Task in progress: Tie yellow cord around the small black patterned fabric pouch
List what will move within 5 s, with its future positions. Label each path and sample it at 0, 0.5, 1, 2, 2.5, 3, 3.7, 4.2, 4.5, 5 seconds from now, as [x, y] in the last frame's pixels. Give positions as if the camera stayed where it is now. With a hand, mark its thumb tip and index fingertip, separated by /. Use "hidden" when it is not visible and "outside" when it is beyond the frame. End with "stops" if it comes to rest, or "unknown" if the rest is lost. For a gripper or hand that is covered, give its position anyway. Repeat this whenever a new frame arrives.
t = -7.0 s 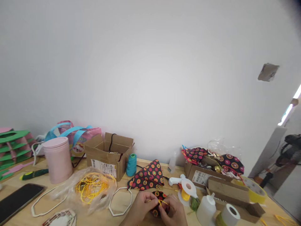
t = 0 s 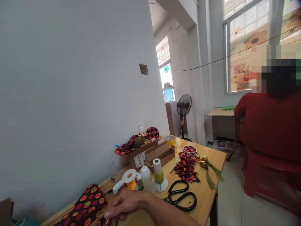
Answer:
small black patterned fabric pouch: [101, 220] outside outside outside outside outside outside outside outside outside
yellow cord: [106, 222] outside outside outside outside outside outside outside stops

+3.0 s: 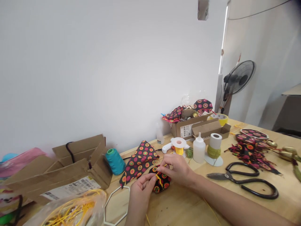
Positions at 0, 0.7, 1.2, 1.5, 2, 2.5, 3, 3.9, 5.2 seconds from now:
yellow cord: [158, 178] [156, 177] [152, 177] [152, 176] [152, 176] [152, 176] [152, 175] [154, 179] [158, 181]
left hand: [158, 176]/[157, 174] [158, 178]/[157, 176] [158, 177]/[156, 177] [157, 176]/[156, 179] [152, 174]/[153, 175] [154, 175]/[152, 173] [154, 175]/[152, 173] [153, 176]/[151, 170] [159, 179]/[156, 175]
right hand: [158, 168]/[161, 170] [157, 178]/[152, 180] [159, 177]/[149, 179] [157, 179]/[151, 178] [158, 179]/[151, 179] [157, 181]/[151, 179] [156, 178]/[153, 178] [156, 188]/[156, 179] [161, 180]/[161, 183]

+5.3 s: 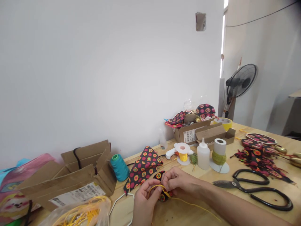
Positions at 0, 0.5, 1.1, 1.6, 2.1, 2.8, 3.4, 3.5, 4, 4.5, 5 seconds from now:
yellow cord: [164, 189] [165, 187] [161, 181] [163, 178] [167, 183] [164, 186] stops
left hand: [164, 186]/[161, 183] [160, 183]/[157, 181] [158, 180]/[156, 177] [158, 182]/[157, 179] [165, 187]/[165, 188] [165, 186]/[164, 189] [163, 183]/[162, 182] [163, 184]/[162, 181] [163, 185]/[162, 182] [164, 185]/[163, 188] [163, 185]/[162, 185]
right hand: [168, 188]/[166, 190] [175, 177]/[178, 185] [162, 181]/[159, 181] [167, 160]/[165, 159] [164, 165]/[163, 166] [162, 180]/[162, 184] [161, 175]/[163, 180] [161, 175]/[163, 180] [162, 173]/[163, 179] [162, 176]/[162, 181] [163, 195]/[163, 193]

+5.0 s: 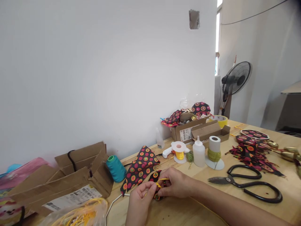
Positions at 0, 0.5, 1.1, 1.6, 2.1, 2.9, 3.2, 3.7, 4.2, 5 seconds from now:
left hand: [159, 184]/[158, 184] [159, 186]/[158, 185] [160, 185]/[159, 185] [161, 186]/[160, 185] [162, 187]/[162, 188] [161, 186]/[160, 187] [160, 186]/[159, 185] [161, 186]/[162, 186] [161, 186]/[162, 185] [162, 187]/[164, 188]
right hand: [160, 194]/[160, 192] [161, 193]/[163, 188] [159, 183]/[162, 187] [159, 179]/[159, 182] [161, 176]/[161, 179] [162, 180]/[162, 188] [166, 181]/[155, 186] [161, 185]/[155, 187] [159, 186]/[155, 187] [160, 186]/[157, 188]

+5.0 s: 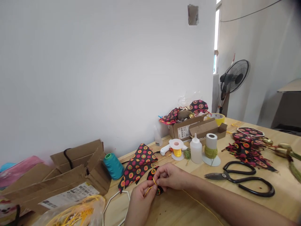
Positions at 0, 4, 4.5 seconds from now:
yellow cord: [154, 181] [158, 175] [160, 178]
right hand: [157, 183]/[154, 184] [158, 176]/[165, 177] [157, 177]/[162, 178]

